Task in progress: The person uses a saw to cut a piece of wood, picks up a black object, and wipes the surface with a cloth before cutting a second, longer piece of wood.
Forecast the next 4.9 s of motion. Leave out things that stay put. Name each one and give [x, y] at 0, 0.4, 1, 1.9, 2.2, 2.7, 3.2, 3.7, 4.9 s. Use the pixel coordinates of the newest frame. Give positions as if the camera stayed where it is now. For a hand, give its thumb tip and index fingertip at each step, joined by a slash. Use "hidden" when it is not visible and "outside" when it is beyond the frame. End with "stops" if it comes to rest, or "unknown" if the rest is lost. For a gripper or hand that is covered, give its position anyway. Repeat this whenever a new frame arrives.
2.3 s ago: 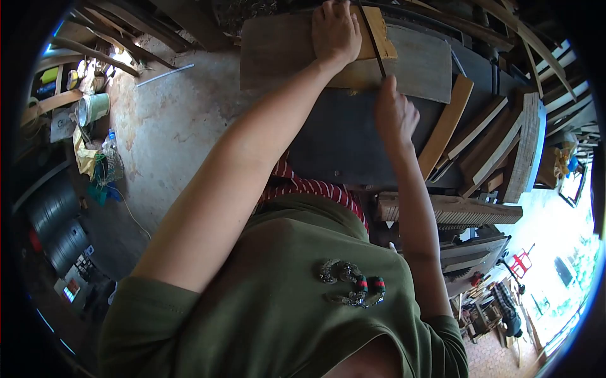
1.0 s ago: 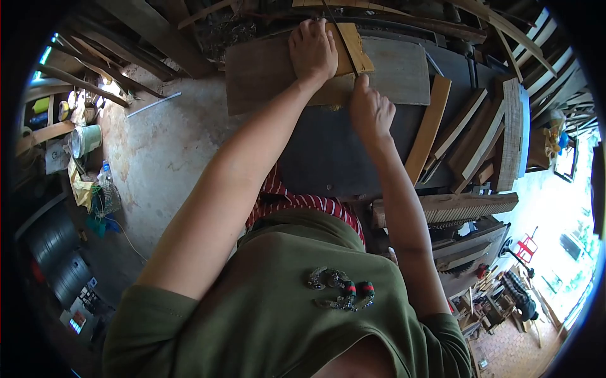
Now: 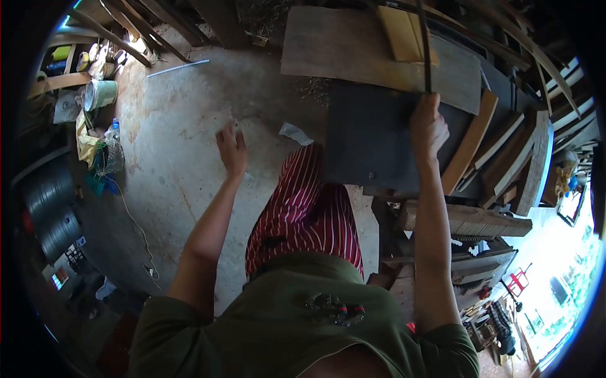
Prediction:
hand saw with wooden handle: [427, 66] hidden hidden [427, 72] [427, 72] [427, 72] [427, 67] [429, 70] [424, 50]
small white cloth: [295, 133] [295, 133] [295, 134] [354, 208] [427, 285] [442, 293] [442, 283] stops
left hand: [240, 132]/[232, 122] [285, 161]/[290, 153] [289, 141]/[291, 136] [360, 184]/[369, 188] [389, 203]/[404, 192] [359, 117]/[368, 108] [376, 76]/[381, 64] [399, 25]/[387, 3] [404, 21]/[399, 6]
right hand: [422, 98]/[431, 99] [442, 111]/[452, 108] [440, 97]/[446, 97] [366, 207]/[372, 190] [431, 300]/[441, 295] [453, 303]/[463, 299] [415, 109]/[433, 99] [428, 109]/[432, 107] [422, 88]/[426, 81]

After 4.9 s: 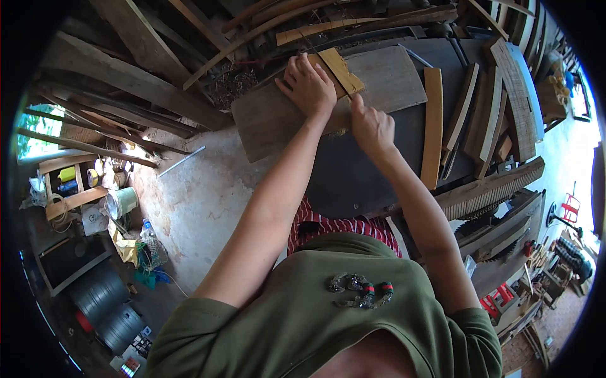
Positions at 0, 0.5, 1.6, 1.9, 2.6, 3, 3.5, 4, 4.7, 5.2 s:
hand saw with wooden handle: [341, 83] [351, 100] [334, 76] [344, 90] [356, 106] [357, 106] [354, 105] [353, 101] [356, 106] [358, 110]
right hand: [359, 114]/[360, 106] [369, 130]/[370, 124] [354, 104]/[354, 97] [362, 115]/[362, 110] [376, 140]/[377, 132] [375, 137]/[376, 131] [374, 139]/[376, 134] [373, 130]/[374, 124] [374, 133]/[375, 127] [377, 141]/[378, 136]

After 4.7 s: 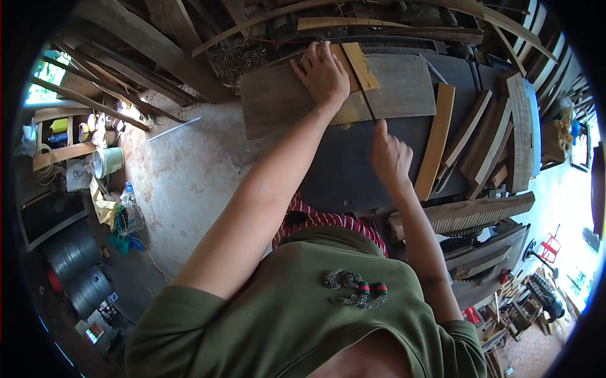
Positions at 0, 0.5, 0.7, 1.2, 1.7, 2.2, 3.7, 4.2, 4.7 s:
hand saw with wooden handle: [367, 104] [368, 108] [357, 79] [357, 78] [360, 85] [367, 101] [357, 70] [363, 87] [367, 98]
right hand: [379, 134]/[381, 129] [380, 143]/[382, 137] [370, 113]/[372, 108] [370, 113]/[373, 107] [372, 116]/[375, 109] [379, 131]/[380, 126] [371, 105]/[372, 99] [372, 121]/[376, 111] [377, 131]/[379, 128]

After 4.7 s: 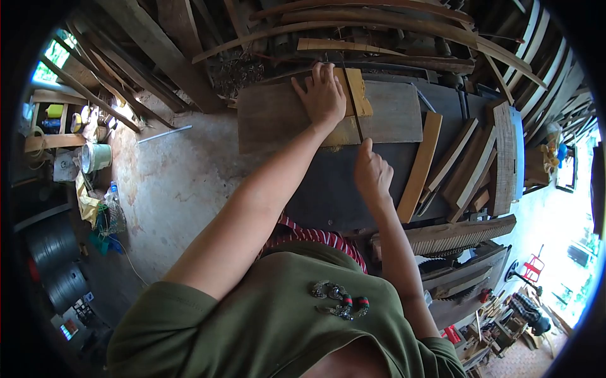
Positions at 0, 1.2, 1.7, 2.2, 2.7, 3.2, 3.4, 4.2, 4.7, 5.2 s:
hand saw with wooden handle: [358, 123] [357, 116] [359, 127] [359, 125] [357, 119] [355, 103] [356, 112] [353, 99] [354, 100] [357, 112]
right hand: [365, 155]/[367, 152] [364, 153]/[369, 148] [365, 159]/[369, 152] [365, 155]/[369, 151] [363, 150]/[367, 146] [362, 137]/[367, 132] [362, 145]/[367, 136] [362, 129]/[364, 126] [362, 132]/[365, 126] [365, 143]/[367, 139]

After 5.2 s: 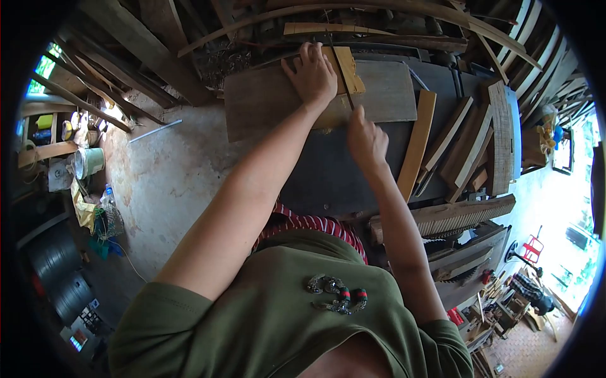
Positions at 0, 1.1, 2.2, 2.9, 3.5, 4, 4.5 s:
hand saw with wooden handle: [347, 92] [350, 98] [344, 75] [350, 94] [342, 70] [342, 71] [347, 81]
right hand: [357, 123]/[359, 119] [357, 131]/[361, 125] [355, 112]/[359, 104] [358, 128]/[363, 122] [354, 103]/[357, 100] [355, 103]/[359, 100] [358, 112]/[361, 111]

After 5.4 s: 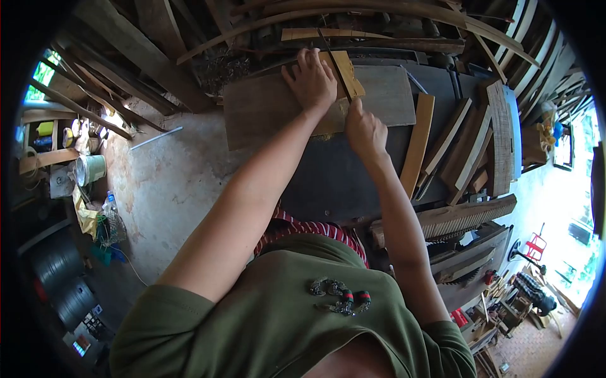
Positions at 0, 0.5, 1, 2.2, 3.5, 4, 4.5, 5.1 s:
hand saw with wooden handle: [344, 83] [347, 92] [348, 96] [343, 86] [348, 95] [345, 87] [343, 78] [349, 97]
right hand: [355, 115]/[358, 112] [358, 124]/[361, 120] [359, 128]/[362, 126] [356, 118]/[358, 115] [357, 127]/[360, 124] [356, 117]/[359, 115] [354, 109]/[357, 107] [357, 129]/[362, 123]

